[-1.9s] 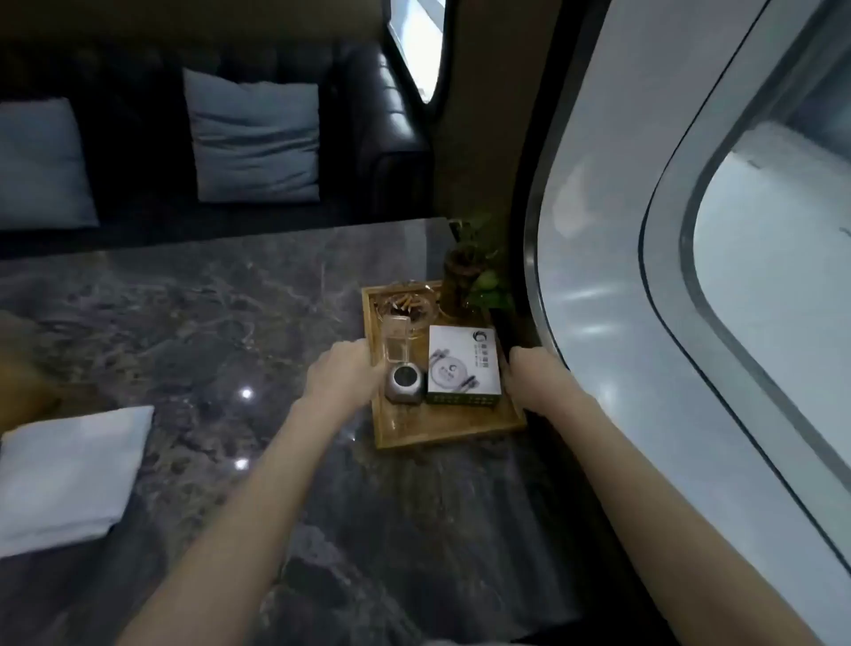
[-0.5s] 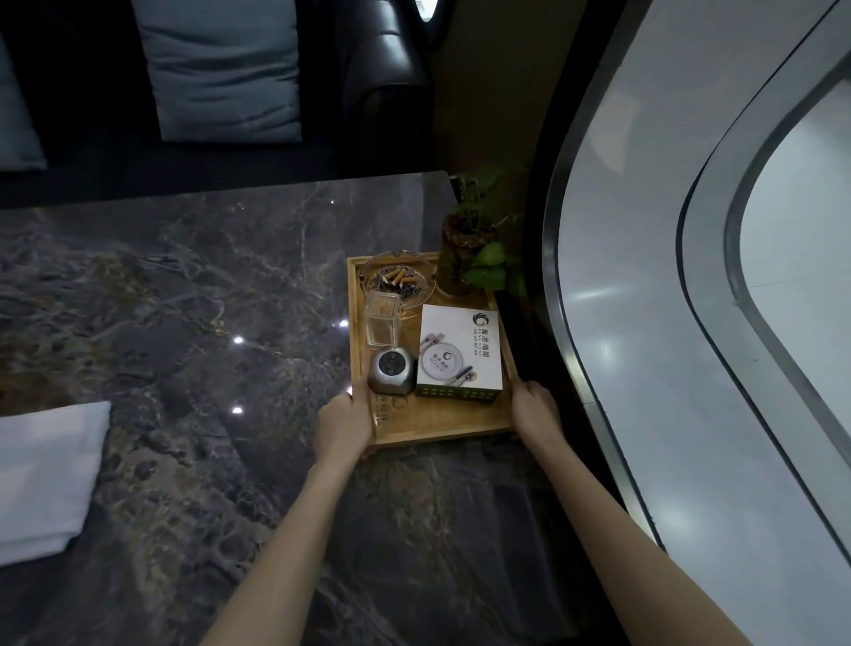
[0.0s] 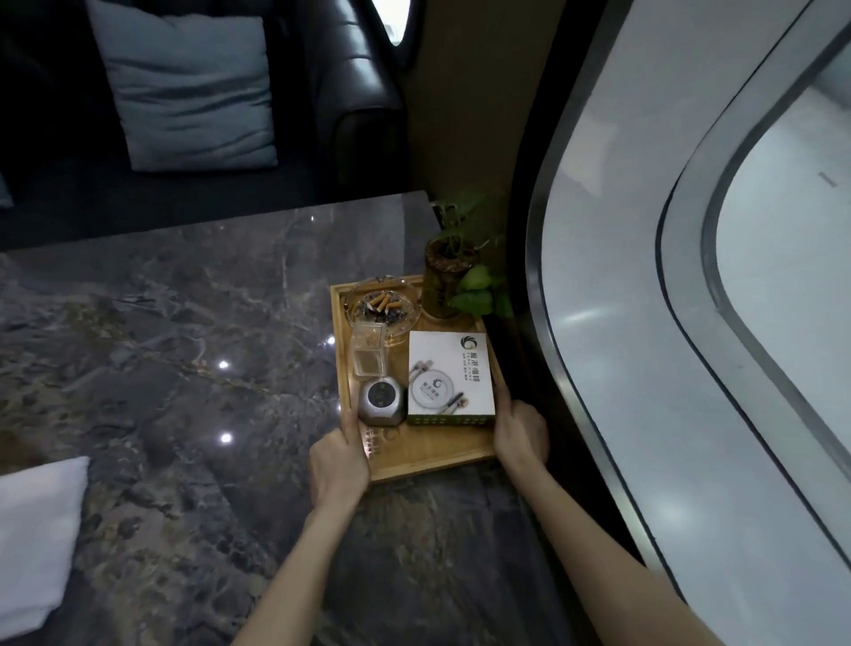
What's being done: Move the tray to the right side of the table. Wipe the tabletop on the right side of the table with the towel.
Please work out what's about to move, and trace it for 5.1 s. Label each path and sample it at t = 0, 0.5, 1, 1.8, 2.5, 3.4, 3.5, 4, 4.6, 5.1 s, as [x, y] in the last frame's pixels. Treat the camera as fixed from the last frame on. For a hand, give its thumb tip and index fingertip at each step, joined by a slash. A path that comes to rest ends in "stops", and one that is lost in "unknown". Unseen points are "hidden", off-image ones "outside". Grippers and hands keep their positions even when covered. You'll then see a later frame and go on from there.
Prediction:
wooden tray with items: [416, 377] [376, 355] [246, 396] [195, 448] [200, 446] stops
folded white towel: [36, 543] [36, 543] [36, 543] [36, 543] [36, 543] [36, 543] [36, 543] [18, 544] outside [100, 501]
left hand: [349, 402]/[370, 449] [295, 394]/[319, 443] [136, 457]/[166, 481] [75, 507]/[117, 538] [98, 511]/[106, 532] outside outside outside outside outside/[35, 456]
right hand: [506, 380]/[496, 420] [472, 361]/[468, 394] [353, 390]/[356, 428] [297, 451]/[305, 489] [287, 466]/[309, 474] [72, 427]/[108, 458] outside/[33, 464] [31, 512]/[56, 449] outside [129, 483]/[102, 479]

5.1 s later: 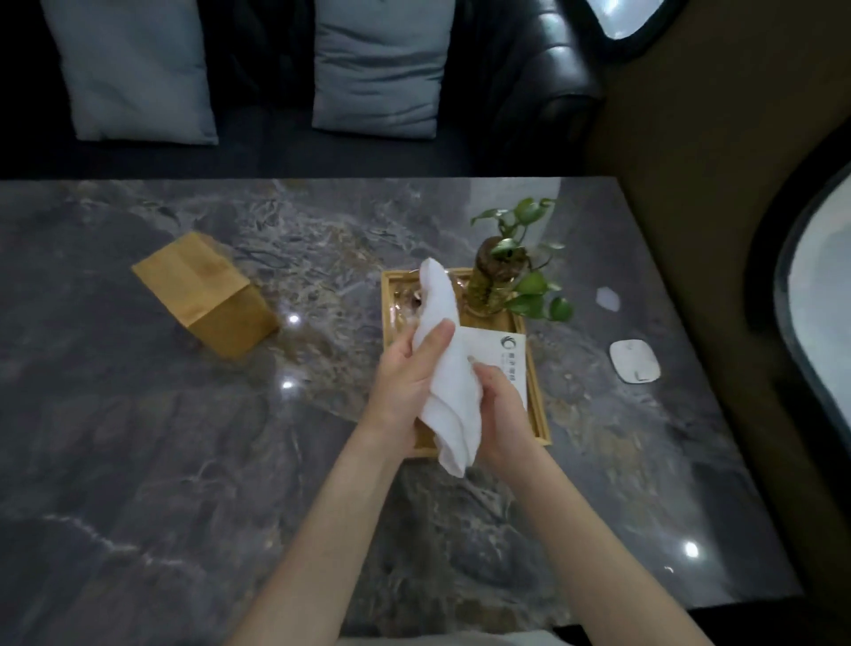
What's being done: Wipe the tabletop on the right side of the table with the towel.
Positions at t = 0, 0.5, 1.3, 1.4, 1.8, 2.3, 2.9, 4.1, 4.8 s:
folded white towel: [447, 370] [643, 393] [739, 241] [708, 239] [631, 286] [626, 287] [620, 266] [612, 275] [697, 276]
left hand: [454, 322]/[456, 321] [606, 346]/[612, 348] [590, 313]/[563, 290] [596, 315]/[562, 292] [584, 317]/[553, 298] [582, 321]/[549, 298] [586, 318]/[553, 294] [593, 316]/[552, 297] [630, 297]/[612, 293]
right hand: [467, 361]/[447, 355] [691, 371]/[638, 369] [731, 229]/[705, 235] [692, 239]/[672, 246] [606, 285]/[591, 269] [592, 291]/[608, 264] [583, 282]/[598, 249] [589, 294]/[581, 269] [725, 263]/[701, 265]

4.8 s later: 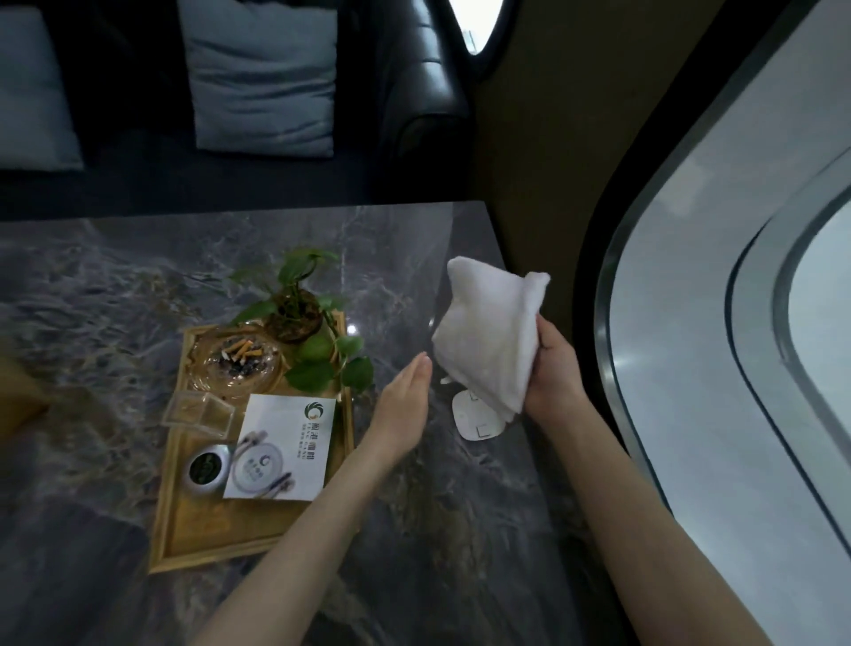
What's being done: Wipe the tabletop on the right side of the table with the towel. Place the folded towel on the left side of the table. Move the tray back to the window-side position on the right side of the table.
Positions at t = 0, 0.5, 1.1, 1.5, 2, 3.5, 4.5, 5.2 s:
folded white towel: [488, 333] [347, 434] [44, 536] [65, 507] [80, 505] [61, 513] stops
left hand: [427, 356]/[426, 345] [253, 398]/[306, 401] outside outside outside [157, 516]/[141, 490] [154, 518]/[152, 509] [147, 473]/[178, 505]
right hand: [527, 313]/[496, 318] [433, 375]/[350, 369] [54, 473]/[21, 505] [54, 494]/[71, 470] [95, 511]/[132, 454] [352, 493]/[374, 467] [349, 493]/[358, 480] [348, 444]/[344, 475]

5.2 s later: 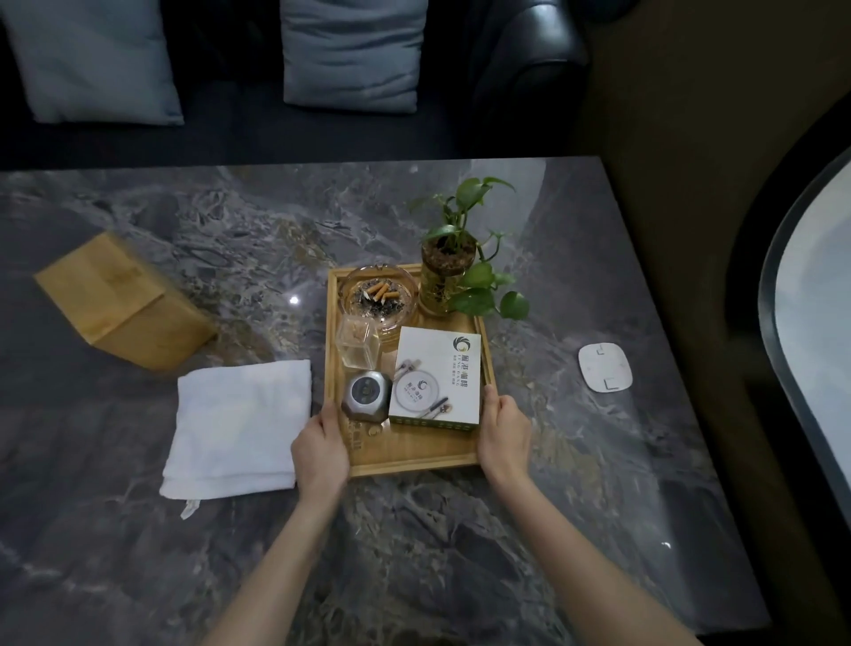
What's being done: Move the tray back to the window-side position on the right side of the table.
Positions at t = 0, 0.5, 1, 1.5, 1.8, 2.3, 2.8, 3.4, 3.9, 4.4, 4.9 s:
wooden tray with items: [410, 368] [467, 339] [559, 345] [592, 366] [590, 369] [588, 366] [586, 372] [596, 372] [602, 368] [607, 339] [607, 325]
left hand: [324, 396]/[344, 427] [392, 370]/[410, 402] [491, 376]/[501, 401] [530, 387]/[530, 412] [530, 391]/[529, 414] [535, 395]/[532, 418] [533, 408]/[517, 410] [582, 450]/[523, 402] [606, 469]/[531, 406] [614, 428]/[542, 371] [611, 407]/[547, 357]
right hand: [493, 384]/[485, 414] [562, 357]/[551, 386] [667, 365]/[649, 390] [696, 390]/[670, 409] [691, 392]/[669, 410] [684, 400]/[681, 412] [701, 421]/[687, 413] [681, 456]/[694, 418] [674, 471]/[690, 428] [676, 430]/[694, 391] [670, 404]/[694, 371]

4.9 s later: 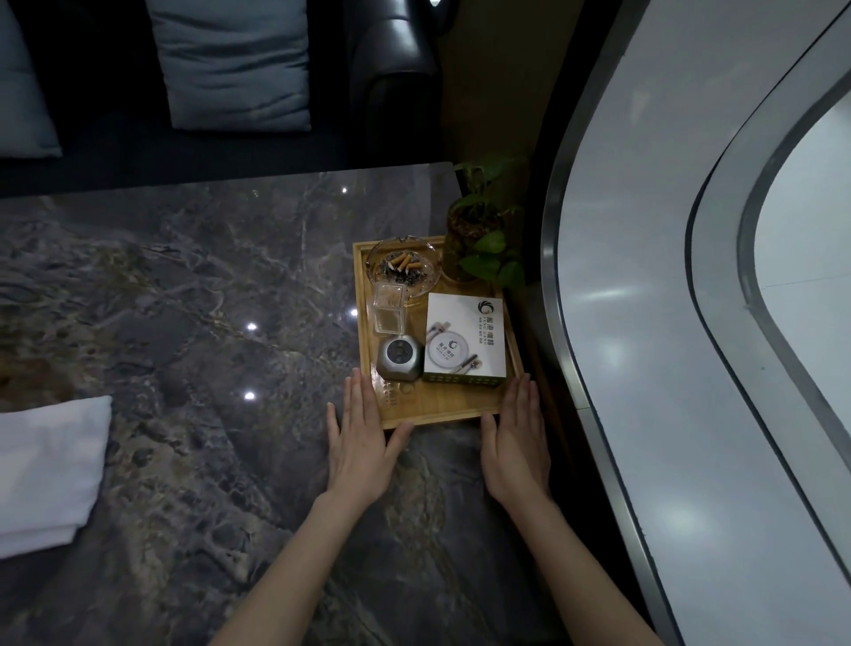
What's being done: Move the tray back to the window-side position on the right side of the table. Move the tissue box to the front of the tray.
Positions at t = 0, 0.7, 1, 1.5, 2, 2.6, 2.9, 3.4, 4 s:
left hand: [412, 418]/[358, 370] [416, 409]/[361, 366] [416, 407]/[362, 366] [413, 405]/[365, 358] [413, 404]/[363, 354] [306, 373]/[309, 387] [73, 337]/[92, 359] outside outside
right hand: [489, 408]/[517, 371] [481, 405]/[517, 372] [481, 404]/[515, 369] [477, 401]/[515, 366] [473, 398]/[512, 364] [342, 371]/[355, 383] [168, 323]/[208, 322] outside outside

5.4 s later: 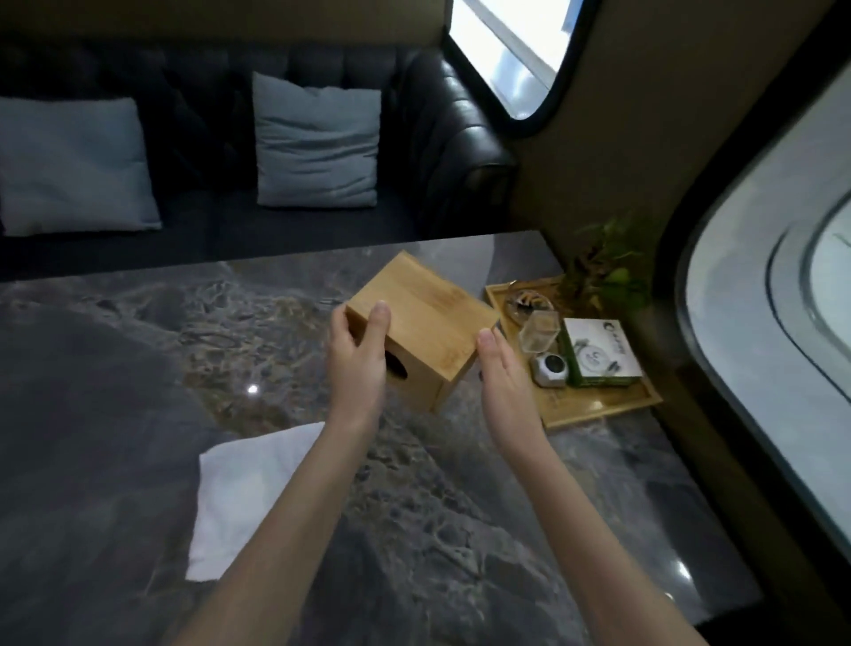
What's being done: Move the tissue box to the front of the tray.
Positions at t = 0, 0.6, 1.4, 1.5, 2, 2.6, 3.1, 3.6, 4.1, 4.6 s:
wooden tissue box: [420, 329] [644, 451] [661, 502] [662, 502] [675, 504] [660, 503] [643, 522] [638, 518] [632, 508] [637, 505]
left hand: [381, 302]/[381, 303] [643, 412]/[618, 409] [649, 468]/[632, 460] [650, 470]/[632, 462] [634, 475]/[647, 472] [654, 457]/[633, 469] [650, 453]/[644, 457] [636, 447]/[633, 456] [629, 437]/[619, 458] [629, 451]/[612, 440]
right hand: [484, 329]/[475, 312] [721, 481]/[705, 462] [732, 539]/[720, 518] [726, 539]/[718, 517] [745, 550]/[776, 508] [729, 515]/[735, 478] [716, 488]/[685, 482] [719, 487]/[684, 469] [710, 481]/[672, 468] [712, 485]/[702, 463]

